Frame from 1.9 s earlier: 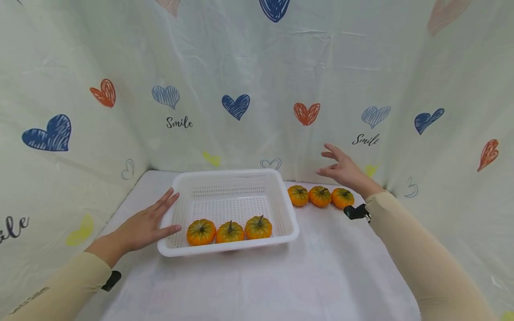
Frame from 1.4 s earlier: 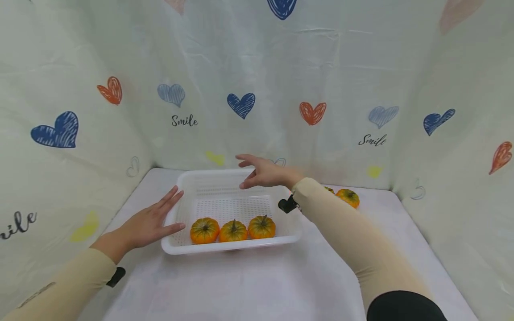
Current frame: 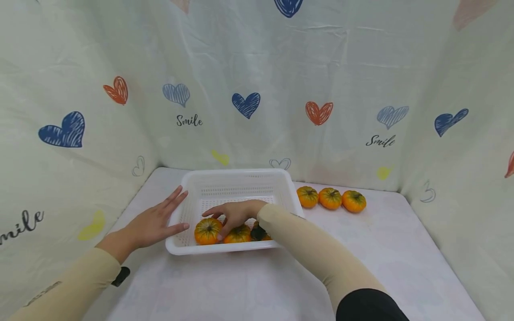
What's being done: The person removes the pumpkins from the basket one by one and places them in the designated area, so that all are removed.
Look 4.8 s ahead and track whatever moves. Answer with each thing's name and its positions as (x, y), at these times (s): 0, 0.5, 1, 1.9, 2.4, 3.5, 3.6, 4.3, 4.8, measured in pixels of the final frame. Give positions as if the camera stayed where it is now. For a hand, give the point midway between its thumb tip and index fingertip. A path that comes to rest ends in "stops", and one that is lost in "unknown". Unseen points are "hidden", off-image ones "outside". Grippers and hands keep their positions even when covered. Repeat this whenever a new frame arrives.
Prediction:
small orange pumpkin: (208, 232) (208, 232) (208, 230) (214, 214) (225, 195) (302, 179) (306, 181) (319, 203) (314, 214)
right hand: (205, 230) (202, 232) (201, 231) (208, 215) (220, 195) (300, 176) (305, 179) (319, 202) (314, 213)

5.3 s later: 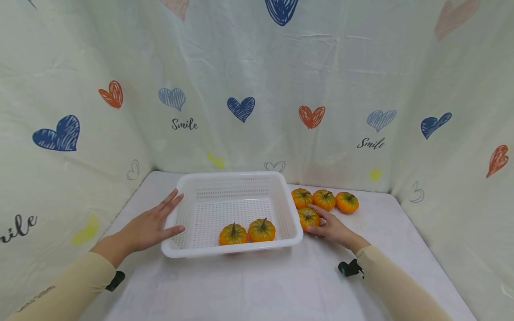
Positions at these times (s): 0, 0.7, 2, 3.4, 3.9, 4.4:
right hand: (305, 218) (306, 217) (311, 218) (323, 190) (295, 177) (249, 180)

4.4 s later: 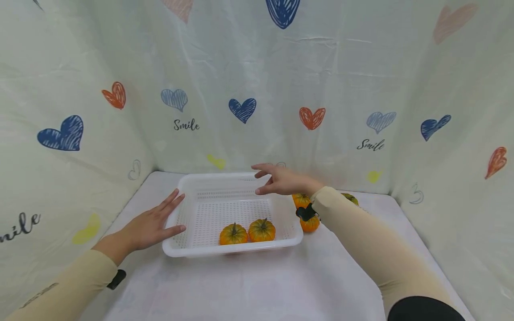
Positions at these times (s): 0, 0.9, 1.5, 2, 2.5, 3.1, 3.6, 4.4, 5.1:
small orange pumpkin: (234, 235) (234, 235) (233, 235) (229, 230) (226, 229) (227, 229) (227, 228) (227, 225) (231, 220)
right hand: (250, 181) (229, 217) (229, 231) (229, 226) (228, 223) (223, 229) (222, 228) (222, 227) (224, 221)

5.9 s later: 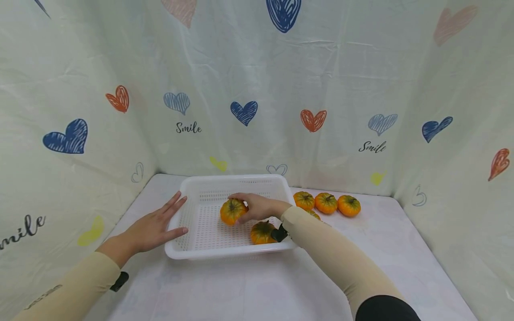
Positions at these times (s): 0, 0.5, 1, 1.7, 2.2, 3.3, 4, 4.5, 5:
small orange pumpkin: (234, 211) (235, 205) (239, 198) (264, 185) (290, 183) (327, 203) (333, 211) (337, 222) (335, 225)
right hand: (228, 213) (230, 205) (236, 197) (262, 184) (289, 182) (329, 203) (335, 212) (338, 221) (335, 225)

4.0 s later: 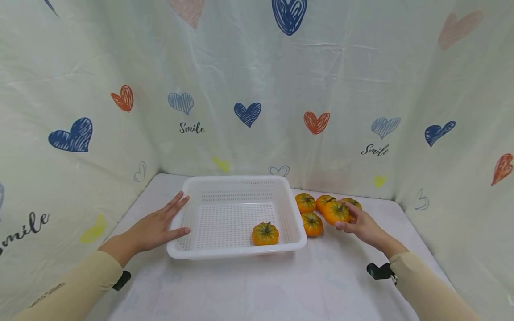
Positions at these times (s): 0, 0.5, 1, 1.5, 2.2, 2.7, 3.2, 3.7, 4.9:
small orange pumpkin: (337, 213) (340, 224) (338, 227) (337, 227) stops
right hand: (337, 214) (340, 224) (337, 227) (338, 228) (337, 228) (337, 228) (337, 228) (342, 231) (263, 200)

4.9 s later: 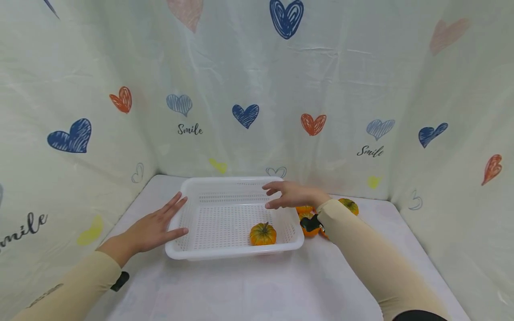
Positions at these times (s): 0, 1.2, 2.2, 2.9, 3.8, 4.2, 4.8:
small orange pumpkin: (263, 235) (262, 234) (244, 226) (243, 226) (240, 224) stops
right hand: (261, 200) (255, 228) (239, 222) (238, 225) (237, 226) (235, 225) (235, 222)

